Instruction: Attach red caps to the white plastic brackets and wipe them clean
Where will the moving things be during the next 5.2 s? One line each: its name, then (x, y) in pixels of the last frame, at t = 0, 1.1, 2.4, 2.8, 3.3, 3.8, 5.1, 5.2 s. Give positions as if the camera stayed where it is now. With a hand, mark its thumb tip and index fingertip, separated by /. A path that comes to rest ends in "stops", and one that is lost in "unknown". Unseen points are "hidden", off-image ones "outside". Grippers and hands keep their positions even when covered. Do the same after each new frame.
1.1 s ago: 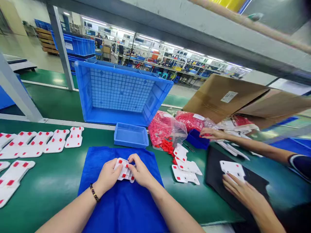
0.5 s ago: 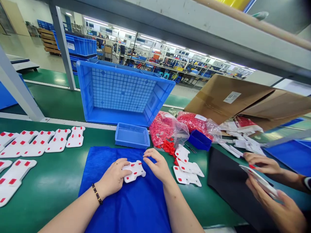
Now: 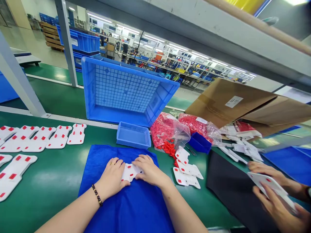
white plastic bracket with red caps: (130, 172) (130, 173) (130, 174) (130, 174) (131, 171) (129, 161) (126, 165) (125, 165)
left hand: (129, 184)/(128, 166) (128, 183)/(127, 169) (128, 183)/(126, 171) (127, 184)/(126, 169) (123, 181)/(126, 167) (123, 159)/(124, 163) (121, 153)/(123, 158) (120, 154)/(121, 160)
right hand: (136, 179)/(131, 164) (136, 180)/(134, 167) (135, 183)/(132, 168) (134, 184)/(131, 169) (168, 149)/(166, 149) (169, 150)/(169, 150) (163, 147)/(160, 144) (162, 145)/(159, 142)

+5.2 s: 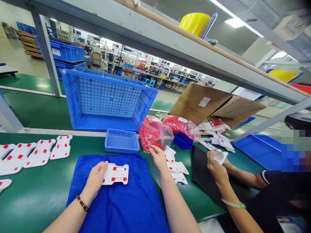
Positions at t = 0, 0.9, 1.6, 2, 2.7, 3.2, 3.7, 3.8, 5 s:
white plastic bracket with red caps: (115, 174) (114, 178) (114, 176) (116, 178) (116, 177) (121, 177) stops
small red cap: (149, 148) (132, 143) (125, 172) (126, 176) (125, 175) hidden hidden hidden hidden
left hand: (109, 163)/(110, 169) (109, 167)/(109, 169) (108, 166)/(109, 166) (111, 168)/(111, 167) (112, 171)/(112, 171) (116, 189)/(118, 169) (118, 186)/(118, 170) (117, 186)/(118, 170) (117, 188)/(119, 173)
right hand: (149, 148)/(147, 146) (132, 142)/(131, 143) (128, 172)/(125, 174) (129, 174)/(127, 178) (127, 174)/(123, 171) (134, 179)/(131, 166) (131, 183)/(126, 170) (131, 183)/(126, 170) (131, 185)/(128, 174)

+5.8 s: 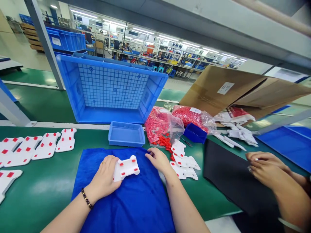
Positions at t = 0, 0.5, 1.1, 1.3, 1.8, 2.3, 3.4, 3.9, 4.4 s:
white plastic bracket with red caps: (126, 168) (124, 165) (124, 166) (122, 162) (117, 162) (116, 164) (120, 162) (124, 167) (123, 186)
blue cloth: (121, 194) (123, 193) (123, 192) (123, 192) (120, 193) (120, 195) (123, 195) (124, 195) (121, 201)
left hand: (118, 177)/(121, 162) (117, 172)/(119, 158) (116, 173)/(121, 159) (115, 171)/(115, 156) (114, 170)/(113, 156) (116, 171)/(114, 158) (117, 171)/(115, 156) (119, 179)/(119, 162) (121, 190)/(124, 165)
right hand: (146, 155)/(147, 153) (146, 159)/(146, 159) (134, 167)/(132, 162) (138, 159)/(138, 155) (127, 170)/(122, 162) (129, 170)/(121, 168) (133, 164)/(129, 157) (144, 150)/(142, 150) (125, 181)/(124, 181)

